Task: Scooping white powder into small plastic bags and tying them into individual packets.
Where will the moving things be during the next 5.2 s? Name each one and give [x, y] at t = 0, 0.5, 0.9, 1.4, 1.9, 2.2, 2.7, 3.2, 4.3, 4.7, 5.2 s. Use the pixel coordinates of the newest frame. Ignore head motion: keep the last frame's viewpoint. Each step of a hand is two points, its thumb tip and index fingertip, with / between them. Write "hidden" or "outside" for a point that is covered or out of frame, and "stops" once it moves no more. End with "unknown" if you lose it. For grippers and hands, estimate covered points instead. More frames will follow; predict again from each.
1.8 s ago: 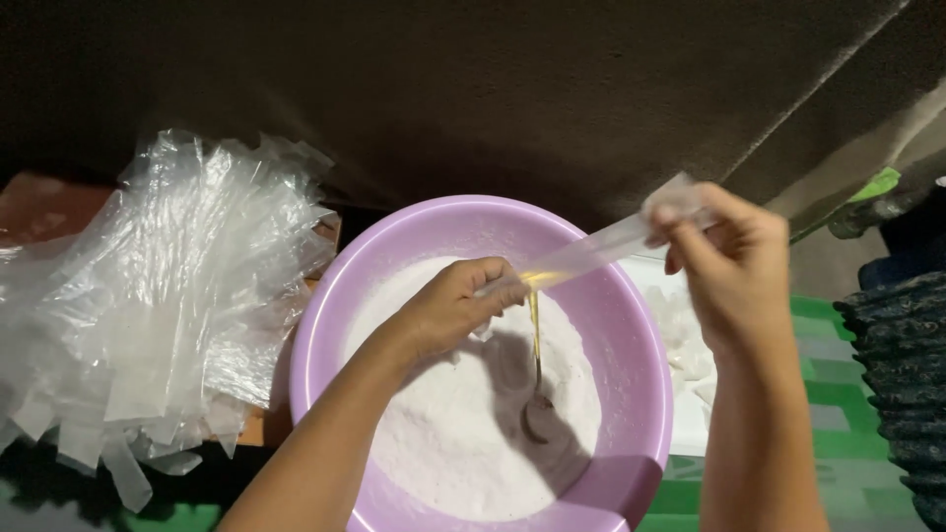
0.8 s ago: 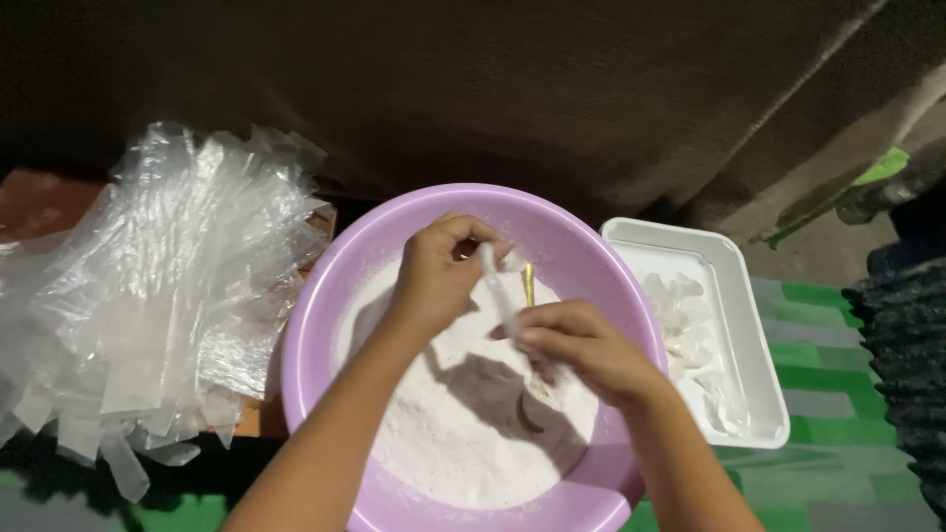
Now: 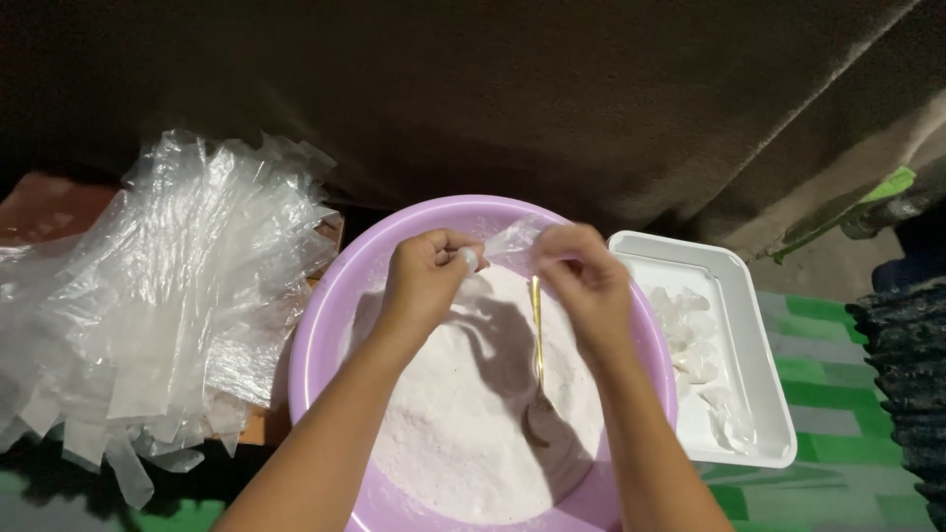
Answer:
gold metal spoon: [538, 362] [538, 362] [538, 362] [538, 362] [538, 362] [538, 358] [544, 308] [536, 305] [621, 275] [658, 214] [557, 257]
small clear plastic bag: [500, 245] [502, 256] [489, 271] [515, 272] hidden hidden hidden hidden hidden hidden hidden
small clear plastic bag: hidden hidden hidden hidden hidden hidden hidden hidden [496, 247] [497, 266] [489, 263]
left hand: [472, 257]/[484, 243] [498, 266]/[501, 259] [494, 250]/[503, 261] [508, 305]/[520, 253] [495, 334]/[502, 293] [503, 329]/[505, 295] [517, 311]/[517, 281] [281, 288]/[272, 236] [477, 262]/[496, 245] [490, 263]/[508, 255] [502, 268]/[516, 241]
right hand: [532, 258]/[538, 251] [513, 274]/[516, 266] [494, 278]/[492, 252] [527, 262]/[528, 248] [658, 300]/[647, 266] [546, 288]/[554, 291] [566, 247]/[573, 247] [543, 261]/[536, 268] [691, 238]/[690, 234] [746, 165]/[746, 171] [567, 256]/[549, 246]

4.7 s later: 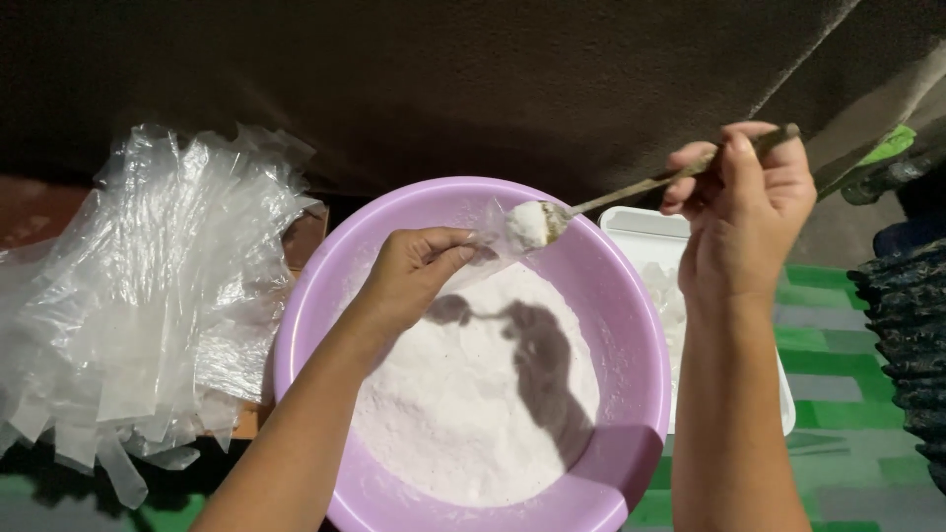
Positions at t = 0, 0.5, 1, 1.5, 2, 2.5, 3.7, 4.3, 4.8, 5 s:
gold metal spoon: [639, 188] [518, 236] [545, 313] [667, 201] [682, 186] [527, 346] stops
small clear plastic bag: [482, 251] [473, 249] [478, 251] [484, 259] [471, 255] [456, 265] [538, 194] [504, 275] [482, 282] [496, 286]
left hand: [474, 249]/[493, 239] [487, 252]/[500, 224] [483, 256]/[486, 240] [479, 259]/[489, 240] [477, 248]/[479, 235] [468, 243]/[467, 227] [492, 263]/[498, 287] [478, 292]/[480, 301] [509, 253]/[510, 245] [492, 301]/[496, 288]
right hand: [732, 133]/[732, 139] [539, 236]/[520, 226] [577, 267]/[568, 269] [775, 133]/[768, 137] [807, 136]/[793, 141] [541, 260]/[546, 206] [665, 167]/[685, 79] [551, 290]/[534, 271] [475, 344]/[467, 345] [510, 257]/[508, 254]

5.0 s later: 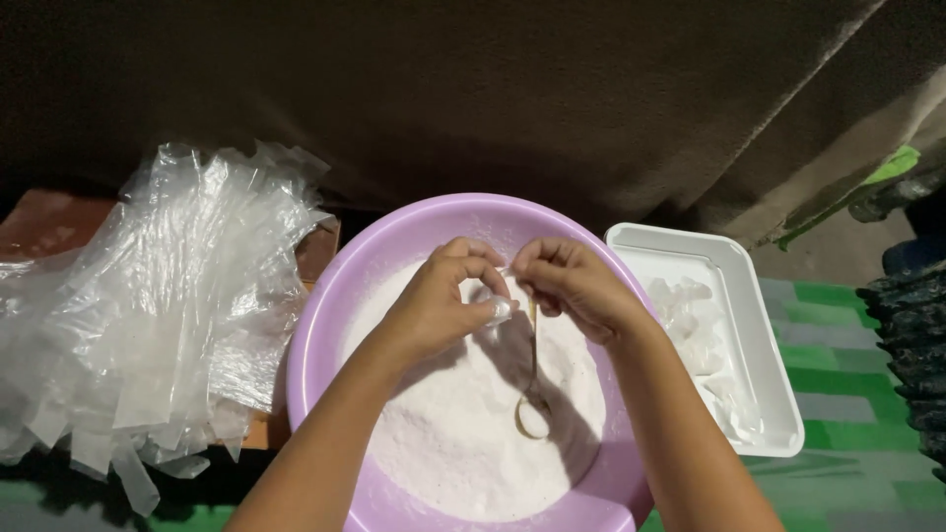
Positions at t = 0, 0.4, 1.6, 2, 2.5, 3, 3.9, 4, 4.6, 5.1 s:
gold metal spoon: [534, 359] [534, 359] [534, 359] [534, 359] [534, 359] [528, 357] [515, 308] [514, 306] [526, 303] [605, 290]
small clear plastic bag: [503, 300] [489, 258] [479, 273] [490, 258] [669, 220] hidden hidden hidden hidden hidden
small clear plastic bag: hidden hidden hidden hidden hidden hidden hidden hidden [151, 179] [425, 252]
left hand: [499, 315]/[503, 302] [478, 273]/[486, 243] [473, 243]/[491, 261] [489, 276]/[485, 237] [494, 329]/[506, 286] [485, 329]/[490, 299] [201, 157]/[162, 128] [163, 170]/[116, 148] [111, 151]/[111, 149] [450, 258]/[452, 220]
right hand: [516, 272]/[515, 269] [526, 243]/[521, 222] [489, 280]/[488, 247] [514, 251]/[516, 242] [692, 218]/[698, 207] [544, 279]/[540, 287] [554, 248]/[537, 254] [551, 246]/[535, 252] [580, 241]/[567, 256] [690, 234]/[684, 236]

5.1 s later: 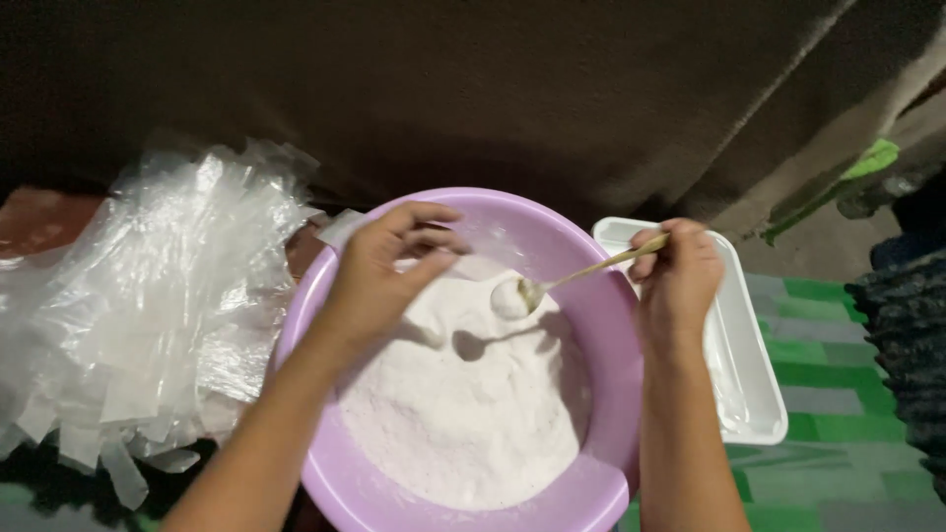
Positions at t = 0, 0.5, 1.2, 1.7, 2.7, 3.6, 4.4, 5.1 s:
gold metal spoon: [584, 272] [672, 259] [642, 267] [641, 263] [578, 344] [621, 251] [615, 232] [541, 264]
small clear plastic bag: [414, 244] [392, 252] [363, 273] [359, 305] [458, 322] [464, 327] stops
left hand: [439, 250]/[440, 212] [476, 272]/[481, 264] [457, 266]/[485, 266] [492, 294]/[506, 270] [482, 301]/[476, 287] [486, 290]/[500, 292] [488, 287]/[507, 288] [494, 318]/[518, 287]
right hand: [674, 225]/[669, 226] [821, 219]/[801, 227] [803, 218]/[773, 229] [795, 197]/[764, 211] [646, 289]/[634, 290] [741, 195]/[723, 204] [728, 153]/[698, 171] [652, 198]/[614, 215]

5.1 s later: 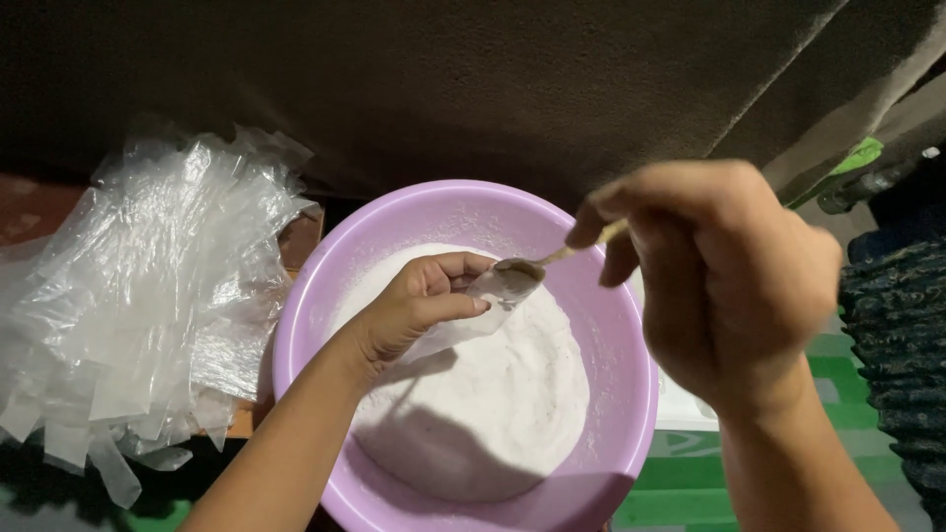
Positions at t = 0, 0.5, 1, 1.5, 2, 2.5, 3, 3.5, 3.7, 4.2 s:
gold metal spoon: [576, 247] [584, 237] [566, 316] [588, 258] [551, 232] [573, 248] [522, 327] stops
small clear plastic bag: [461, 319] [459, 323] [449, 338] [451, 343] [458, 335] [465, 328] [498, 292] [531, 267] [534, 292] [515, 263]
left hand: [488, 309]/[513, 277] [483, 273]/[500, 270] [454, 290]/[467, 278] [452, 310]/[454, 309] [452, 312]/[456, 310] [463, 304]/[463, 308] [507, 290]/[490, 283] [478, 283]/[462, 212] [492, 300]/[471, 211] [464, 289]/[467, 301]
right hand: [658, 186]/[619, 203] [680, 173]/[647, 182] [593, 257]/[578, 273] [691, 196]/[675, 197] [642, 162]/[622, 164] [608, 183]/[590, 190] [506, 298]/[507, 293] [588, 248]/[594, 232] [585, 253]/[594, 238] [597, 263]/[602, 205]

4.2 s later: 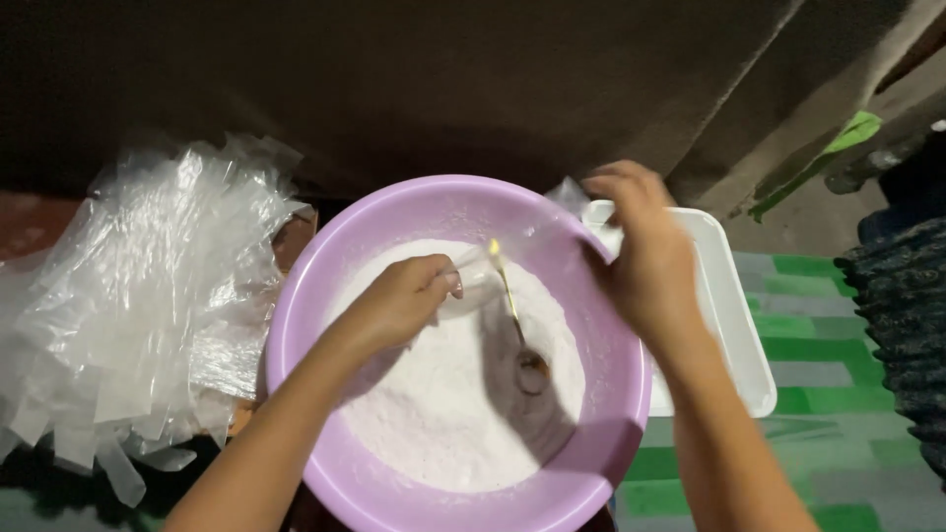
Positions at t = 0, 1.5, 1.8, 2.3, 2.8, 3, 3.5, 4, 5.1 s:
gold metal spoon: [514, 316] [514, 316] [514, 316] [514, 316] [514, 316] [514, 316] [514, 316] [514, 316] [521, 281]
small clear plastic bag: [506, 254] [486, 235] [486, 214] [473, 225] [461, 232] [461, 247] [503, 217] hidden hidden
left hand: [456, 282]/[460, 294] [492, 238]/[489, 223] [463, 228]/[471, 216] [465, 235]/[470, 223] [461, 228]/[467, 239] [461, 218]/[474, 231] [488, 272]/[478, 216] [490, 282]/[497, 244] [265, 226]/[227, 229]
right hand: [585, 251]/[585, 191] [521, 205]/[515, 197] [540, 189]/[542, 140] [471, 243]/[479, 243] [476, 241]/[473, 217] [476, 242]/[472, 225] [542, 206]/[541, 196] [581, 272]/[570, 236] [527, 232]/[525, 231]

